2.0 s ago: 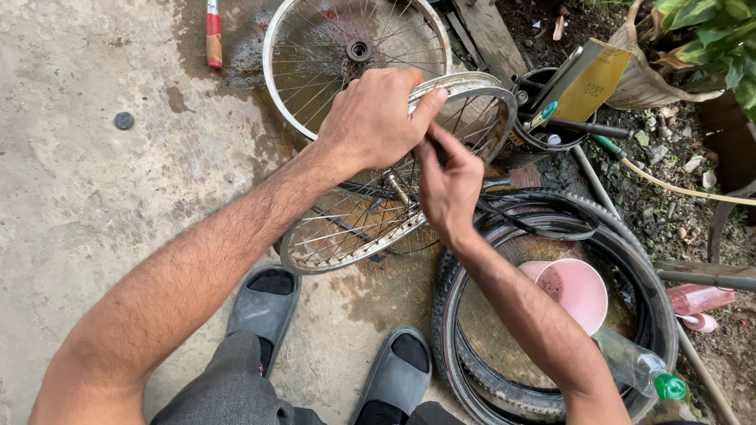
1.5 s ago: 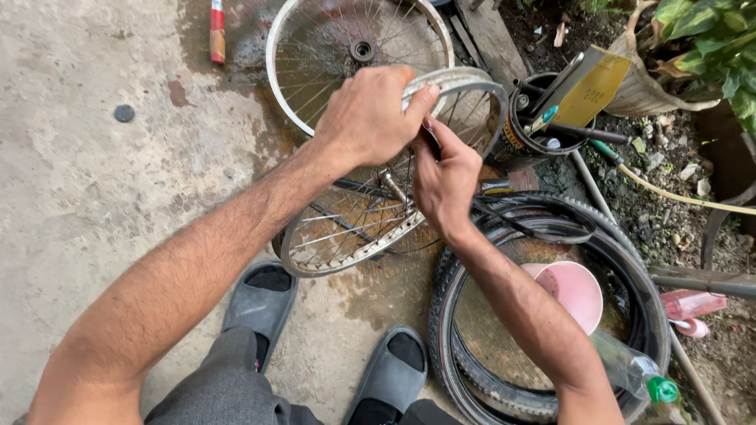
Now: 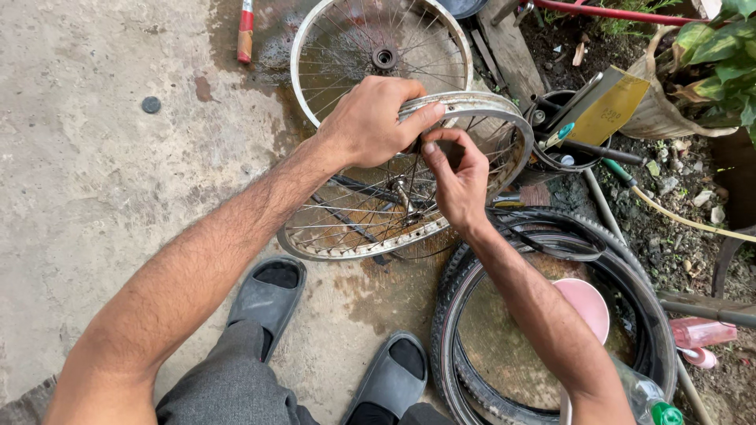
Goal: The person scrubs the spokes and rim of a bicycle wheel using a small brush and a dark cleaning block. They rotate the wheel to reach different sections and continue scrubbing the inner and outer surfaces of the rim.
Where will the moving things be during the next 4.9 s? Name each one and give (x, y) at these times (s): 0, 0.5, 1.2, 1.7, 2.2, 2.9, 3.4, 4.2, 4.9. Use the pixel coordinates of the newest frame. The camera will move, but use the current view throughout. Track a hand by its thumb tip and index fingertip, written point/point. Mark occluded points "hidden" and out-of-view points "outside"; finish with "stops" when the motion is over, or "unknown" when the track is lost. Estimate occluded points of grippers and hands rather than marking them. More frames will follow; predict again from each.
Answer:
silver spoked bicycle wheel: (405, 179) (402, 174) (394, 183) (391, 183) (391, 177) (396, 179) (412, 187) (413, 193) (407, 203)
small dark scrubbing block: (442, 149) (435, 143) (434, 124) (435, 136) (437, 124) (496, 131) (471, 90) (455, 113) (403, 125)
left hand: (439, 109)/(421, 113) (427, 100)/(414, 107) (414, 85)/(399, 108) (414, 85)/(402, 101) (411, 87)/(399, 107) (421, 102)/(407, 98) (401, 108)/(381, 112) (399, 119)/(395, 116) (371, 148)/(365, 146)
right hand: (427, 142)/(428, 136) (422, 146)/(420, 139) (411, 114)/(420, 109) (415, 117)/(419, 119) (416, 119)/(421, 120) (471, 119)/(484, 121) (465, 72)/(461, 79) (442, 101)/(445, 97) (378, 125)/(392, 115)

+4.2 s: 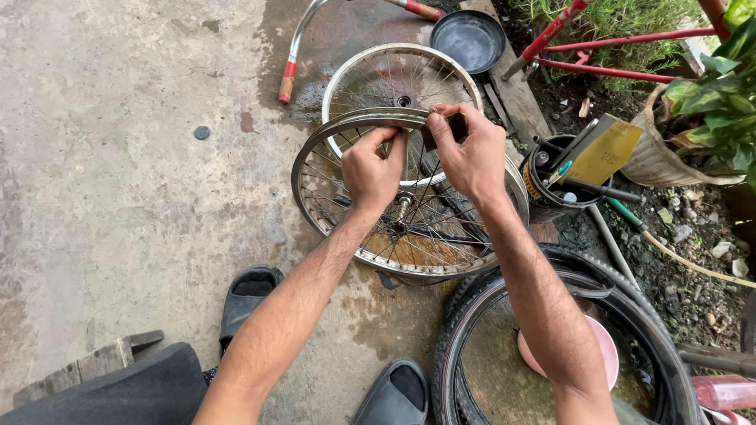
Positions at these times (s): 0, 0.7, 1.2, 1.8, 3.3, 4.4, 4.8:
silver spoked bicycle wheel: (408, 196) (403, 206) (390, 206) (346, 213) (345, 196) (356, 194) (362, 192)
small dark scrubbing block: (444, 129) (401, 134) (381, 144) (351, 159) (345, 167) stops
left hand: (401, 136)/(399, 134) (378, 159)/(374, 159) (358, 155)/(358, 153) (306, 161)/(309, 171) (316, 130)/(323, 145) (308, 132)/(316, 144) (303, 133)/(313, 145)
right hand: (433, 117)/(437, 117) (381, 131)/(394, 126) (366, 152)/(372, 143) (333, 165)/(338, 154) (342, 174)/(338, 167) (332, 163)/(333, 159) (334, 164)/(337, 160)

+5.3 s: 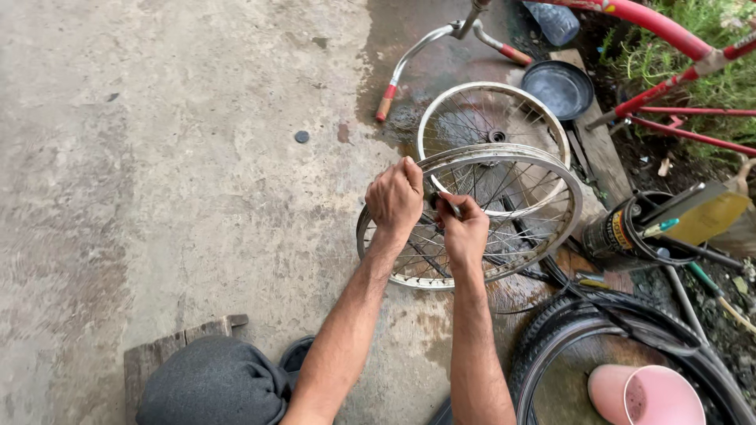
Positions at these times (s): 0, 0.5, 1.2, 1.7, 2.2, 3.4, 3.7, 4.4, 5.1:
silver spoked bicycle wheel: (469, 217) (474, 219) (482, 212) (486, 217) (485, 214) (478, 216) (476, 214) (478, 211) (486, 210)
small dark scrubbing block: (445, 204) (450, 189) (460, 184) (463, 191) (463, 193) (466, 191) (463, 206) (472, 198) (461, 190)
left hand: (411, 161)/(411, 177) (418, 162)/(417, 179) (438, 151)/(433, 175) (449, 144)/(441, 171) (450, 145)/(439, 172) (450, 149)/(440, 170) (443, 149)/(432, 174) (457, 167)/(429, 170) (467, 164)/(440, 173)
right hand: (439, 199)/(440, 195) (445, 190)/(445, 186) (456, 182)/(457, 178) (457, 186)/(458, 185) (458, 185)/(461, 184) (460, 188)/(462, 186) (462, 203)/(458, 202) (461, 193)/(460, 192) (460, 182)/(463, 177)

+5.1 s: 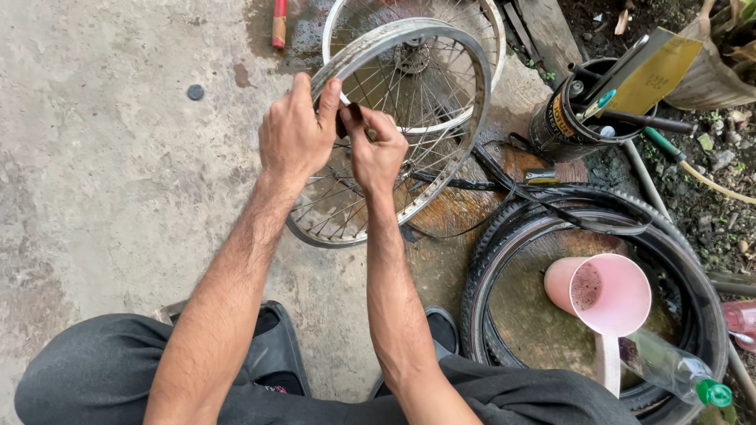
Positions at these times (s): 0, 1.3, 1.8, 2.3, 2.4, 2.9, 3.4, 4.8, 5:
silver spoked bicycle wheel: (387, 135) (365, 150) (410, 170) (412, 183) (413, 186) (401, 200) stops
small dark scrubbing block: (351, 116) (384, 115) (395, 138) (410, 145) (419, 144) (563, 225) hidden (538, 244) (443, 193)
left hand: (337, 84)/(316, 101) (379, 173)/(361, 139) (405, 213)/(386, 155) (403, 215)/(393, 165) (403, 212)/(393, 167) (443, 208)/(424, 179) (561, 296)/(565, 269) (424, 195)/(427, 173) (423, 194)/(422, 166)
right hand: (345, 107)/(349, 98) (379, 108)/(381, 100) (390, 133)/(396, 124) (407, 146)/(403, 143) (418, 144)/(414, 141) (568, 230)/(558, 223) (587, 298)/(587, 295) (529, 239)/(518, 237) (448, 196)/(441, 190)

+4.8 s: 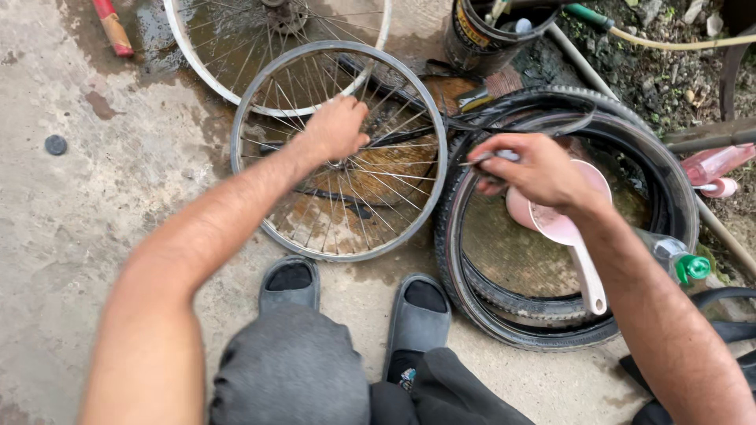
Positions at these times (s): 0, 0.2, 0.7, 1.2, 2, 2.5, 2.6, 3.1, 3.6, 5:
silver spoked bicycle wheel: (339, 151) (339, 151) (339, 151) (345, 147) (345, 144) (344, 143) (343, 144) (346, 147) (345, 144) (354, 146)
small dark scrubbing block: (491, 163) (383, 140) (337, 110) (338, 110) (340, 56) (343, 65) (342, 93) (338, 95) (343, 95) (340, 74)
left hand: (364, 140)/(358, 115) (362, 138)/(350, 108) (315, 119)/(310, 97) (312, 107)/(308, 95) (310, 103)/(306, 92) (308, 103)/(306, 92) (307, 101)/(305, 91) (308, 104)/(307, 92) (303, 100)/(288, 83) (283, 82)/(276, 92)
right hand: (482, 162)/(471, 161) (389, 142)/(379, 136) (329, 111)/(335, 106) (327, 109)/(335, 106) (327, 54)/(339, 56) (327, 60)/(339, 64) (327, 90)/(339, 94) (328, 86)/(337, 91) (329, 85)/(340, 93) (328, 66)/(340, 72)

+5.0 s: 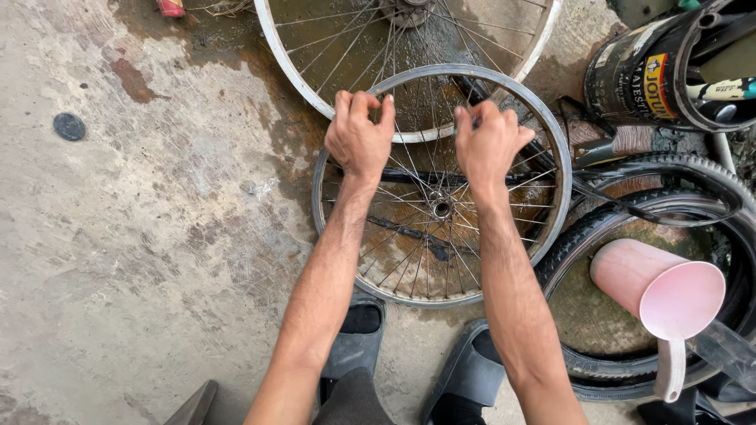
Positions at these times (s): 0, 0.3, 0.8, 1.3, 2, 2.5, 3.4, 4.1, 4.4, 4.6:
silver spoked bicycle wheel: (442, 188) (442, 184) (436, 180) stops
small dark scrubbing block: (471, 119) (410, 134) (396, 112) (394, 119) (392, 112) hidden hidden (398, 128) stops
left hand: (387, 98)/(374, 108) (385, 112)/(358, 90) (411, 142)/(364, 78) (413, 149)/(361, 72) (386, 128)/(363, 73) (380, 117)/(363, 72) stops
right hand: (459, 104)/(472, 114) (414, 123)/(415, 119) (399, 110)/(402, 99) (395, 111)/(395, 99) (393, 111)/(388, 95) (402, 121)/(389, 104) (393, 103)/(385, 94) (403, 122)/(396, 113) (400, 111)/(392, 101) (402, 116)/(394, 107)

